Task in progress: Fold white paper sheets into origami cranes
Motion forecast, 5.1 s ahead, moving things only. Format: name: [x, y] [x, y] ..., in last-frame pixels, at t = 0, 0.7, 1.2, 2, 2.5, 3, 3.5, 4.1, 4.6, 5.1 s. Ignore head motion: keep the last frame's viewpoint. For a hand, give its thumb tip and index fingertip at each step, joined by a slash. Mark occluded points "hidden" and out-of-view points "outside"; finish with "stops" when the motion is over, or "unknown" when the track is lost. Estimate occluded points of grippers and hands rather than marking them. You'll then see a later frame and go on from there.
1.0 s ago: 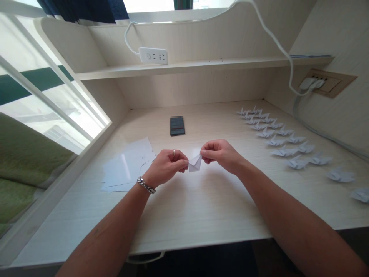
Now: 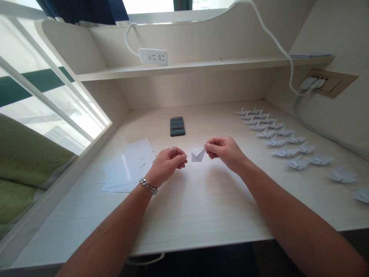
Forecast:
partly folded white origami paper: [198, 155] [191, 162] [192, 156] [189, 152] [191, 152] [191, 154] [187, 152] [190, 152] stops
left hand: [189, 156]/[187, 160] [190, 157]/[188, 162] [191, 160]/[192, 151] [190, 149]/[187, 157] [192, 152]/[189, 158] [189, 151]/[186, 156] [189, 147]/[185, 149] [189, 145]/[186, 151] [190, 144]/[188, 152] [189, 142]/[187, 149]
right hand: [203, 145]/[206, 150] [204, 159]/[202, 162] [197, 149]/[200, 155] [190, 158]/[191, 143] [194, 147]/[193, 153] [192, 152]/[191, 152] [189, 153]/[185, 153] [191, 147]/[189, 153] stops

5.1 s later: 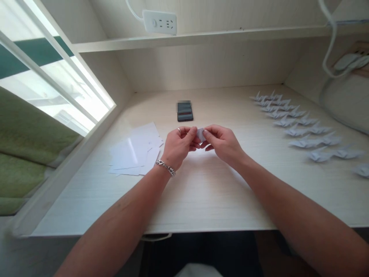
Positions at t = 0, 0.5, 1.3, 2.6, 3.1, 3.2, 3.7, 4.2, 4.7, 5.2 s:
partly folded white origami paper: [201, 135] [200, 136] [199, 139] [201, 140] [199, 139] [200, 138] [202, 138] [203, 134] [200, 137] [200, 149]
left hand: [200, 125]/[196, 134] [200, 126]/[197, 135] [199, 127]/[196, 137] [204, 137]/[199, 134] [199, 140]/[201, 131] [199, 139]/[199, 130] [198, 139]/[201, 130] [196, 137]/[199, 128] [201, 139]/[202, 130] [200, 141]/[202, 145]
right hand: [201, 130]/[200, 136] [202, 132]/[197, 138] [202, 138]/[199, 139] [203, 138]/[201, 139] [200, 141]/[199, 139] [202, 139]/[200, 135] [208, 140]/[198, 135] [200, 142]/[196, 137] [199, 141]/[191, 139] [204, 138]/[201, 135]

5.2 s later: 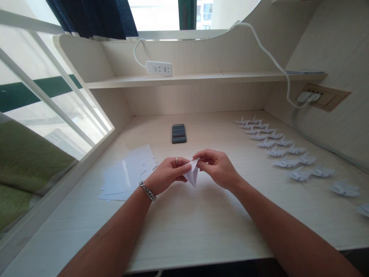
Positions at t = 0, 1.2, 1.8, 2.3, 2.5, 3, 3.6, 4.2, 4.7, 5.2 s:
partly folded white origami paper: [192, 172] [187, 161] [189, 160] [188, 158] [188, 159] [184, 160] [183, 160] [189, 162] [189, 163] [190, 165]
left hand: [192, 165]/[194, 169] [183, 164]/[187, 158] [192, 163]/[194, 156] [187, 161]/[188, 154] [189, 161]/[190, 155] [187, 157]/[188, 155] [188, 156]/[190, 155] [190, 162]/[192, 153] [191, 160]/[192, 155] [192, 165]/[194, 164]
right hand: [196, 162]/[193, 159] [199, 158]/[191, 157] [198, 155]/[191, 155] [193, 161]/[189, 156] [193, 159]/[188, 157] [187, 162]/[186, 156] [189, 158]/[186, 154] stops

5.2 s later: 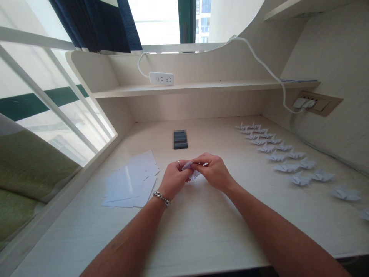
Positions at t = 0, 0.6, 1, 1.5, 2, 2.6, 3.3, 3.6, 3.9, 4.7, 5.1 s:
partly folded white origami paper: [192, 171] [192, 174] [190, 167] [191, 167] [192, 167] [194, 164] [196, 165] [196, 165] [194, 164] [193, 168] [192, 168]
left hand: [194, 170]/[196, 169] [194, 173]/[196, 175] [193, 166]/[192, 157] [193, 166]/[193, 161] [195, 161]/[193, 164] [191, 160]/[192, 158] [194, 162]/[195, 161] [195, 165]/[195, 164] [192, 163]/[194, 162] [193, 166]/[191, 166] [194, 164]/[191, 166]
right hand: [192, 165]/[188, 162] [191, 164]/[190, 163] [192, 164]/[190, 159] [194, 165]/[194, 160] [191, 164]/[192, 164] [193, 159]/[194, 161] [192, 162]/[195, 164] [194, 164]/[197, 166] [193, 162]/[192, 163] [191, 163]/[189, 165] [191, 163]/[189, 165]

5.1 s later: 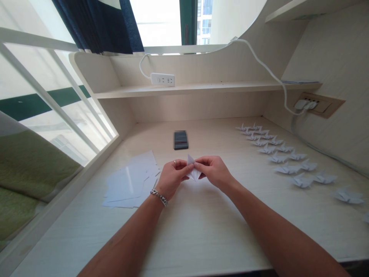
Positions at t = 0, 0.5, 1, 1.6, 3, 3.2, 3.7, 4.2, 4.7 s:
partly folded white origami paper: [193, 168] [192, 169] [192, 169] [196, 180] [195, 179] [197, 173] [195, 167] stops
left hand: [195, 165]/[192, 167] [195, 165]/[192, 167] [195, 165]/[192, 168] [201, 177]/[196, 181] [198, 174]/[197, 174] [199, 172]/[195, 166] [198, 168]/[193, 164] stops
right hand: [192, 164]/[190, 166] [191, 163]/[189, 165] [192, 164]/[191, 167] [198, 160]/[198, 158] [193, 167]/[193, 161] [195, 163]/[196, 157] [193, 163]/[193, 164] [194, 162]/[194, 165] [192, 165]/[194, 165]

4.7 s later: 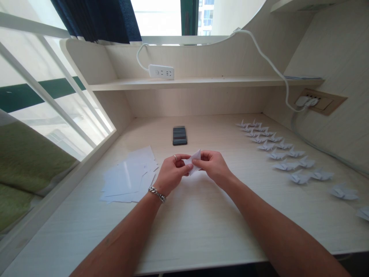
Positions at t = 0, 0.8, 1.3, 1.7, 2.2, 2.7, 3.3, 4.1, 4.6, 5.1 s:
left hand: [197, 165]/[193, 159] [197, 178]/[194, 159] [194, 163]/[191, 156] [193, 162]/[190, 160] [191, 162]/[190, 161] [194, 162]/[188, 155] [194, 162]/[190, 165] [192, 163]/[190, 163] [191, 162]/[188, 158] [189, 162]/[190, 157]
right hand: [191, 160]/[192, 161] [193, 157]/[195, 157] [193, 161]/[192, 159] [192, 162]/[192, 159] [197, 159]/[192, 159] [192, 161]/[195, 159] [192, 159]/[196, 151] [189, 160]/[191, 164] stops

